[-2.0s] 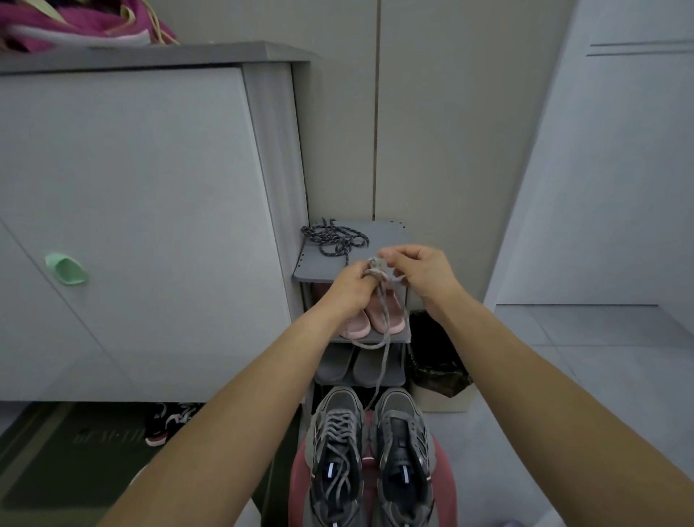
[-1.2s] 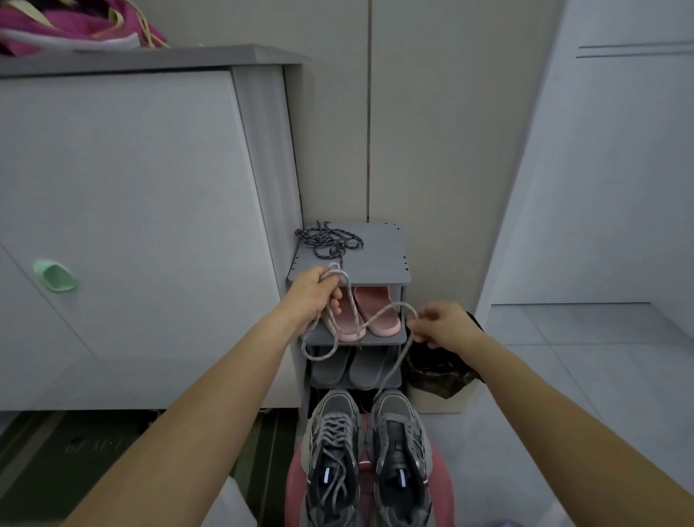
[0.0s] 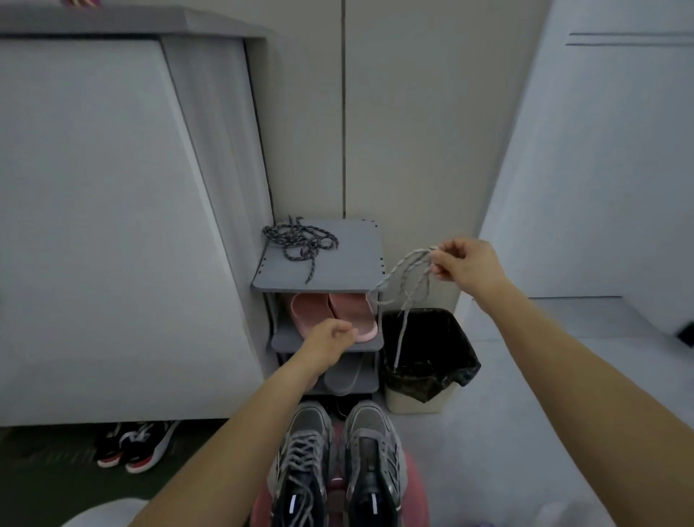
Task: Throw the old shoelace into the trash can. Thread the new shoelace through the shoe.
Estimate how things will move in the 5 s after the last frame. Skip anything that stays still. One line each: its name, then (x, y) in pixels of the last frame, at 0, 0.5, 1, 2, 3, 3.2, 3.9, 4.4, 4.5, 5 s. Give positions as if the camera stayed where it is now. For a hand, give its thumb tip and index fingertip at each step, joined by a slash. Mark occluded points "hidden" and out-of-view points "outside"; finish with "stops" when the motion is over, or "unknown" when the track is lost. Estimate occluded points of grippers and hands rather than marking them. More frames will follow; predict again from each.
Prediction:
light grey shoelace: (407, 280) (431, 295) (406, 362) stops
light grey shoelace: (301, 459) (301, 459) (301, 459) (311, 457) (313, 452) (312, 453) (316, 450) stops
left hand: (357, 328)/(352, 324) (341, 335)/(341, 338) (307, 406)/(305, 409) (300, 466)/(307, 449) (299, 468)/(307, 448) (296, 469)/(304, 448) (294, 471)/(304, 452) (295, 470)/(304, 450) (293, 470)/(303, 447) (293, 471)/(301, 443)
right hand: (432, 255)/(436, 256) (433, 271)/(445, 260) (339, 412)/(341, 408) (322, 451)/(328, 461) (337, 444)/(341, 460) (328, 455)/(337, 466) (334, 445)/(338, 463) (322, 464)/(330, 474) (343, 446)/(342, 459) (347, 443)/(347, 456)

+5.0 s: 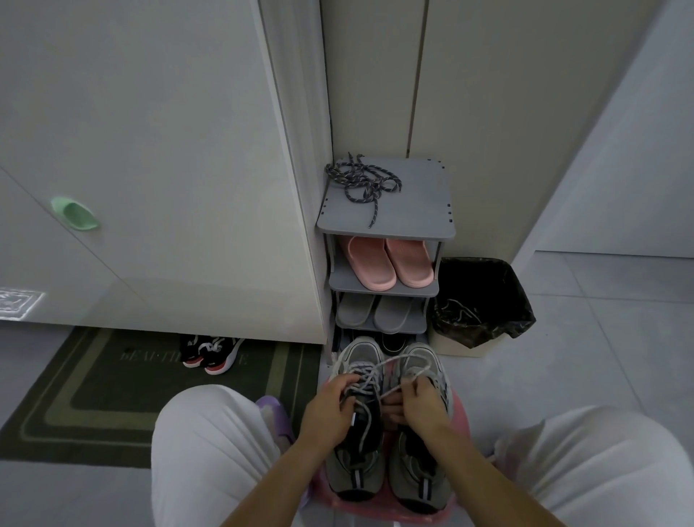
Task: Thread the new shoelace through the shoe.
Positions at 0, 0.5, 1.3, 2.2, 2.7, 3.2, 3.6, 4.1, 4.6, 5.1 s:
light grey shoelace: (373, 377) (366, 378) (364, 377) (362, 377) (363, 377) (361, 375) (357, 373) (362, 372) (364, 373) (372, 368)
left hand: (351, 395)/(358, 373) (348, 392)/(347, 380) (349, 390)/(345, 395) (324, 367)/(327, 377) (329, 374)/(330, 385) (317, 366)/(322, 375) (304, 361)/(312, 367) (322, 372)/(325, 381) (347, 387)/(348, 366) (369, 394)/(352, 399)
right hand: (401, 379)/(400, 389) (372, 396)/(383, 396) (371, 405)/(376, 393) (377, 409)/(380, 403) (383, 410)/(385, 405) (381, 409)/(383, 401) (380, 410)/(382, 402) (381, 410)/(384, 405) (374, 389)/(377, 399) (382, 380)/(386, 376)

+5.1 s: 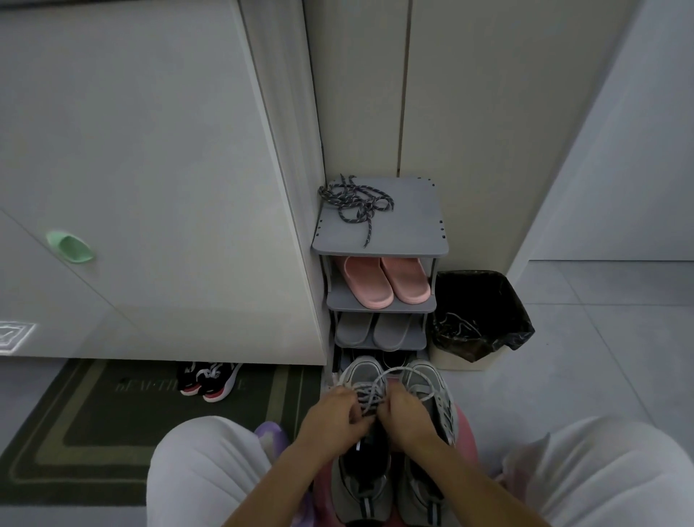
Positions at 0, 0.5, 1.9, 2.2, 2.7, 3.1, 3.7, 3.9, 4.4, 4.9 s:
left hand: (372, 416)/(355, 422) (356, 417)/(351, 399) (350, 418)/(351, 404) (349, 418)/(349, 404) (349, 418)/(349, 403) (349, 419)/(349, 406) (348, 417)/(348, 403) (348, 418)/(347, 404) (348, 419)/(349, 406) (354, 405)/(353, 411)
right hand: (384, 400)/(388, 396) (384, 400)/(393, 408) (391, 384)/(394, 401) (381, 409)/(383, 417) (381, 402)/(389, 412) (399, 386)/(395, 398) (383, 409)/(386, 416) (409, 392)/(402, 395) (409, 389)/(403, 395) (379, 433)/(377, 415)

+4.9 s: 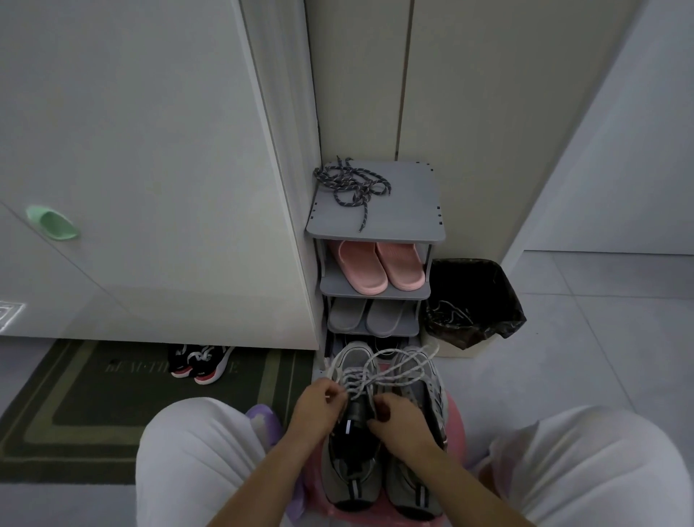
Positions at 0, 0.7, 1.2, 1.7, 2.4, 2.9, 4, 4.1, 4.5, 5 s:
left hand: (346, 390)/(344, 395) (339, 381)/(335, 392) (337, 378)/(329, 392) (339, 388)/(325, 399) (319, 368)/(317, 385) (332, 381)/(325, 397) (337, 372)/(332, 385) (341, 381)/(328, 394) (292, 344)/(300, 351) (330, 386)/(335, 372)
right hand: (369, 417)/(368, 399) (373, 417)/(364, 411) (372, 418)/(365, 412) (374, 420)/(367, 414) (374, 424)/(365, 422) (374, 423)/(367, 420) (375, 421)/(363, 409) (374, 421)/(364, 409) (377, 422)/(366, 413) (375, 389)/(367, 389)

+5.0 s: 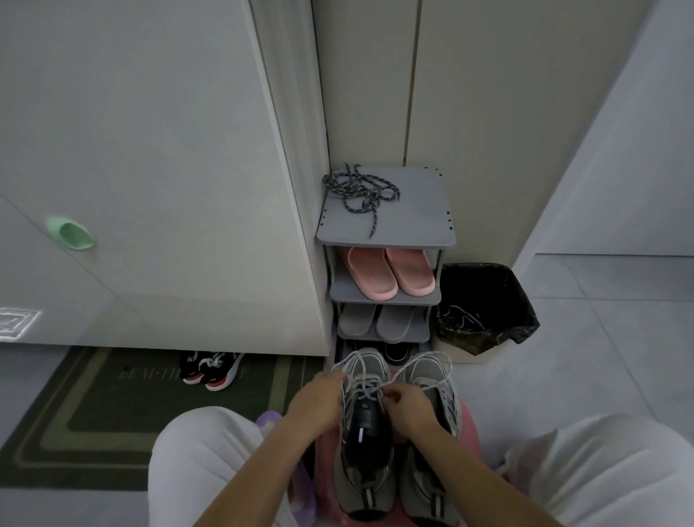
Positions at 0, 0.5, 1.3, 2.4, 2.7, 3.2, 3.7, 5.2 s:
light grey shoelace: (369, 386) (373, 383) (373, 385) (380, 384) stops
left hand: (342, 393)/(347, 379) (368, 385)/(349, 390) (366, 401)/(356, 397) (365, 407)/(357, 389) (365, 407)/(356, 390) (364, 406)/(355, 391) stops
right hand: (388, 396)/(379, 396) (388, 385)/(387, 391) (380, 387)/(395, 396) (412, 369)/(403, 380) (386, 391)/(393, 404) (394, 387)/(392, 398) (390, 390)/(394, 400) (388, 392)/(394, 403)

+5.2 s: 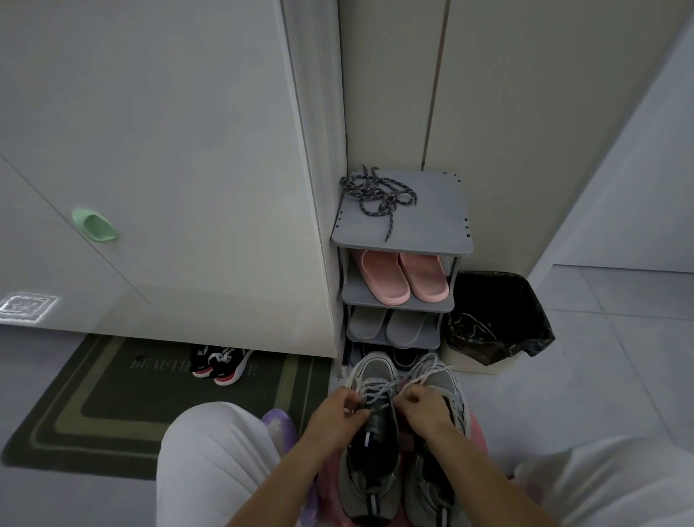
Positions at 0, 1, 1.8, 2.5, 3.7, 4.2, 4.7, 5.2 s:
light grey shoelace: (390, 387) (387, 386) (381, 387) (381, 386) (368, 381) stops
left hand: (368, 409)/(361, 399) (364, 397)/(362, 398) (356, 377)/(353, 387) (367, 380)/(354, 383) (352, 357)/(342, 373) (338, 353)/(333, 369) (343, 368)/(344, 380) (364, 391)/(353, 403)
right hand: (396, 398)/(402, 410) (379, 430)/(382, 410) (389, 430)/(385, 410) (391, 430)/(384, 416) (392, 430)/(385, 426) (391, 428)/(383, 421) (392, 429)/(386, 423) (393, 430)/(387, 425)

